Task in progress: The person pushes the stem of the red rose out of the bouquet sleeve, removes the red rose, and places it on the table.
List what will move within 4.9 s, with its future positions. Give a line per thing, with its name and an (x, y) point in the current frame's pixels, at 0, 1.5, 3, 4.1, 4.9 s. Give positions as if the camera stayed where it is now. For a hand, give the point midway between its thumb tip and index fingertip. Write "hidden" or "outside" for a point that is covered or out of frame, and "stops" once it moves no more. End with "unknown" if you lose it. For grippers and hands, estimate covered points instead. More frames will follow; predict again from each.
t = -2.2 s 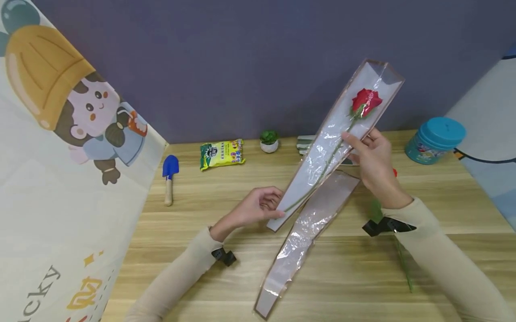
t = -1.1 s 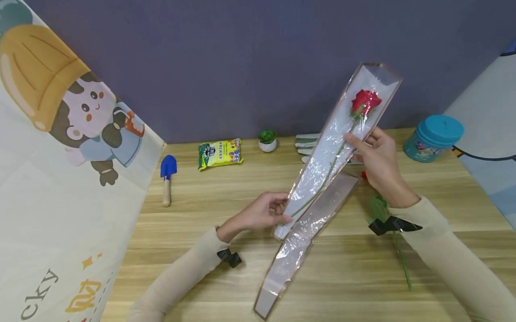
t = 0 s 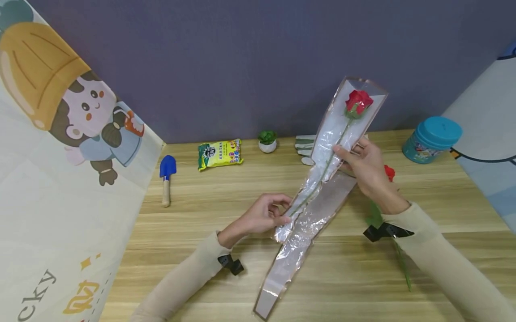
red rose with bare stem: (337, 146) (330, 149) (350, 134) (342, 138) (343, 137)
left hand: (295, 216) (302, 214) (304, 205) (308, 198) (304, 200)
right hand: (340, 141) (329, 154) (347, 139) (345, 139) (343, 142)

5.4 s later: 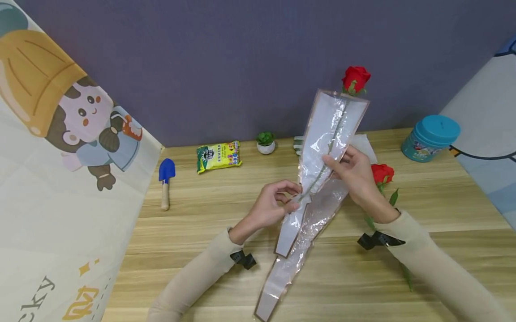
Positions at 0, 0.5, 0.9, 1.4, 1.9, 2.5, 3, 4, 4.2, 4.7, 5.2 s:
red rose with bare stem: (335, 136) (327, 130) (326, 131) (330, 130) (358, 119) (351, 119) (343, 127) (344, 135) (347, 140) (352, 145) (370, 140)
white clear bouquet sleeve: (318, 168) (311, 170) (310, 171) (312, 172) (327, 165) (319, 169) (314, 173) (305, 174) (308, 178) (308, 189) (296, 193)
left hand: (303, 200) (303, 199) (302, 199) (306, 200) (305, 203) (304, 182) (304, 186) (290, 194) (289, 199) (291, 206) (280, 209)
right hand: (329, 154) (318, 159) (317, 161) (319, 160) (341, 146) (335, 150) (330, 155) (371, 113) (370, 115) (372, 118) (398, 111)

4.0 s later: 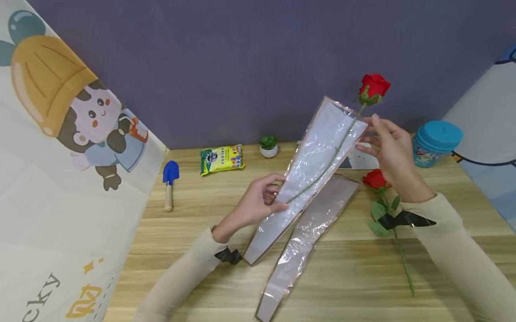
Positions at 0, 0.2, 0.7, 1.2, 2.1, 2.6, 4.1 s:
red rose with bare stem: (345, 139) (349, 144) (353, 148) (371, 144) hidden hidden (443, 234)
white clear bouquet sleeve: (306, 176) (309, 180) (309, 192) (298, 196) (275, 205) (259, 215) (258, 216)
left hand: (291, 196) (290, 201) (293, 209) (282, 211) (263, 216) (254, 218) (251, 216)
right hand: (372, 118) (371, 119) (373, 122) (398, 115) unknown

